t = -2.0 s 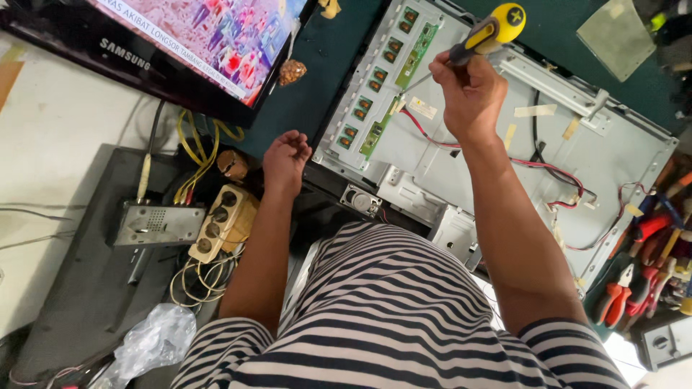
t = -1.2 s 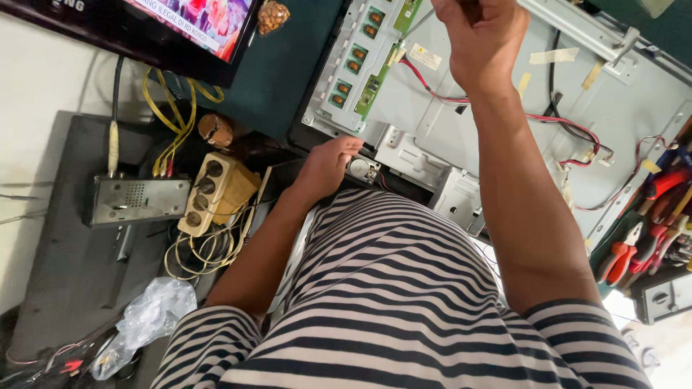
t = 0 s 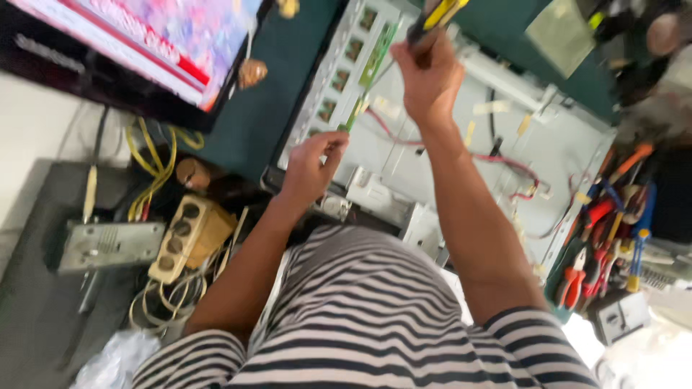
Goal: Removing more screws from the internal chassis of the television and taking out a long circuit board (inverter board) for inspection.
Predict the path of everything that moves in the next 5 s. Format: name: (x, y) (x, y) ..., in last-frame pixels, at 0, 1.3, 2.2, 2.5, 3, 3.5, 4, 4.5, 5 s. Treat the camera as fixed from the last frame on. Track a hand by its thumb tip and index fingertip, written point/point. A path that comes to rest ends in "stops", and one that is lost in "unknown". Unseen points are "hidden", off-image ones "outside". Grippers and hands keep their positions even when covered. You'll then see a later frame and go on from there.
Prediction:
yellow and black long screwdriver: (411, 45) (396, 24) (405, 27) (415, 41) (455, 81) (544, 191) (564, 307) (575, 336) (593, 268)
left hand: (344, 155)/(347, 145) (427, 58)/(399, 7) (370, 101)/(379, 88) (366, 112)/(368, 107) (359, 111)/(362, 110) (367, 119)/(373, 116) (305, 226)/(306, 226) (310, 219)/(314, 213) (337, 184)/(336, 175)
right hand: (398, 55)/(419, 69) (374, 76)/(379, 64) (381, 63)/(393, 50) (382, 74)/(398, 56) (432, 90)/(440, 86) (508, 179)/(516, 185) (534, 294)/(537, 298) (544, 324)/(546, 326) (551, 253)/(559, 256)

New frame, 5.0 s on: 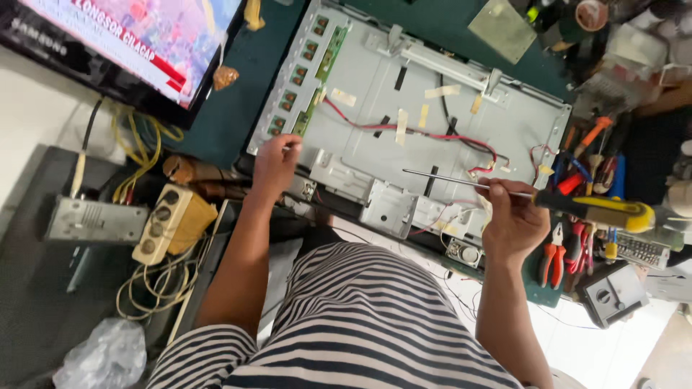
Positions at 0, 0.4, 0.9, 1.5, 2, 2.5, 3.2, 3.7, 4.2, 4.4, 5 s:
yellow and black long screwdriver: (535, 198) (414, 0) outside outside outside outside outside outside outside outside outside
left hand: (301, 155)/(301, 148) (358, 51)/(369, 40) (355, 16)/(355, 26) (358, 16)/(359, 23) (352, 18)/(352, 27) (362, 4)/(361, 9) (354, 1)/(345, 10) outside outside (353, 28)/(351, 29) (352, 42)/(349, 39)
right hand: (495, 190)/(503, 192) (392, 12)/(399, 6) outside outside outside outside outside outside outside outside outside

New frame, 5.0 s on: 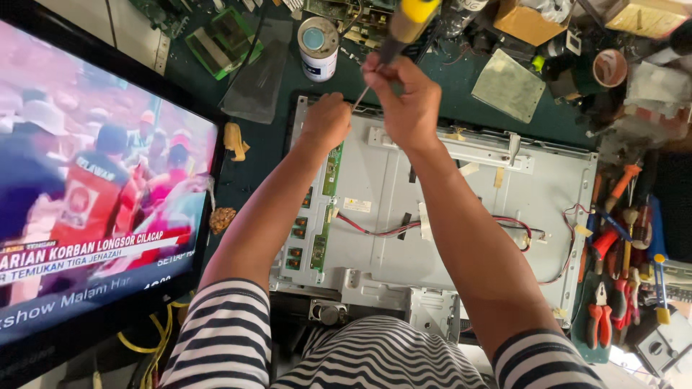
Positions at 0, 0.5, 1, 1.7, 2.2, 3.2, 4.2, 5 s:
yellow and black long screwdriver: (387, 54) (418, 38) (344, 48) (330, 58) (298, 67) (333, 53) (312, 37) (296, 37)
left hand: (349, 126)/(345, 123) (341, 101)/(339, 103) (281, 101)/(283, 102) (290, 118)/(292, 107) (286, 125)/(283, 107) (310, 112)/(317, 106) (317, 95)/(320, 94) (310, 82)/(320, 66)
right hand: (372, 80)/(373, 68) (389, 52)/(395, 45) (326, 71)/(329, 64) (314, 79)/(317, 74) (291, 90)/(293, 82) (318, 76)/(321, 70) (315, 64)/(341, 7) (312, 6)/outside

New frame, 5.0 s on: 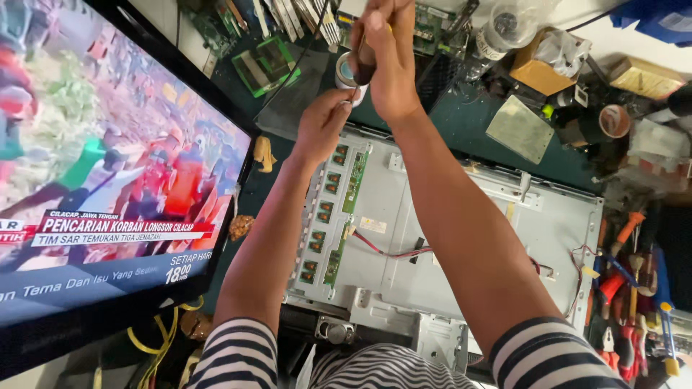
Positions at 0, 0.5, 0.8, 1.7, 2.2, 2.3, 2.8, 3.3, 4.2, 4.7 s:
yellow and black long screwdriver: (363, 67) (352, 73) (360, 73) (376, 80) (481, 109) (530, 144) (594, 360) outside outside outside
left hand: (350, 108)/(359, 96) (358, 108)/(346, 113) (356, 112)/(354, 108) (346, 143)/(355, 144) (350, 137)/(349, 136) (350, 124)/(350, 126) (272, 258)/(283, 255) (315, 335)/(321, 321) (321, 334)/(321, 315) (317, 354)/(291, 334)
right hand: (381, 44)/(373, 22) (356, 88)/(344, 83) (356, 94)/(353, 85) (363, 101)/(367, 91) (446, 114)/(460, 110) (487, 145)/(498, 143) (562, 346)/(571, 356) outside outside outside

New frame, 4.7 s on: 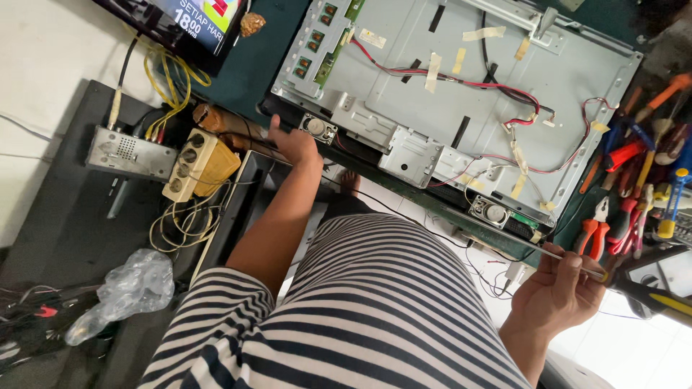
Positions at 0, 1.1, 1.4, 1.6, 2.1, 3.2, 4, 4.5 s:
yellow and black long screwdriver: (608, 278) (616, 273) (610, 250) (600, 230) (582, 210) (584, 217) (513, 313) (517, 250)
long slotted metal shield cover: (321, 32) (321, 32) (321, 32) (321, 32) (323, 13) outside outside outside
left hand: (292, 144)/(274, 123) (288, 122)/(274, 112) (278, 129)/(275, 122) (288, 124)/(286, 117) (327, 56)/(312, 36) outside outside outside
right hand: (575, 261)/(580, 268) (585, 257)/(591, 264) (578, 237)/(587, 243) (570, 217)/(581, 215) (553, 193)/(565, 192) (553, 198)/(555, 202) (507, 281)/(490, 282) (537, 265)/(534, 231)

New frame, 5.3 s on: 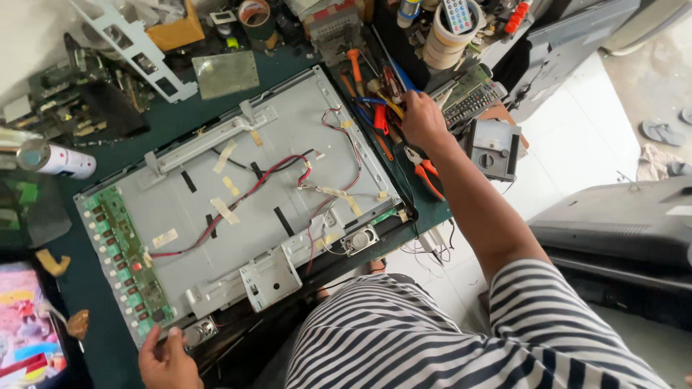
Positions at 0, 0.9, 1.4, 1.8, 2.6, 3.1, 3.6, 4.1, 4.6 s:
opened television with grey metal chassis: (240, 211) (240, 211) (240, 211) (240, 211) (240, 211) (244, 205) (241, 203) (278, 190) (184, 230)
left hand: (172, 333)/(153, 335) (210, 378)/(190, 383) (224, 374)/(209, 372) (239, 382)/(225, 379) (251, 353)/(242, 344) (146, 369)/(130, 374) (145, 363)/(143, 353) (137, 347)/(114, 357) (178, 321)/(127, 340)
right hand: (414, 124)/(404, 107) (364, 97)/(361, 86) (395, 81)/(394, 70) (396, 118)/(394, 117) (428, 207)/(424, 204) (417, 201)/(415, 202) (425, 199)/(420, 196) (406, 200)/(408, 195) (196, 266)/(190, 262)

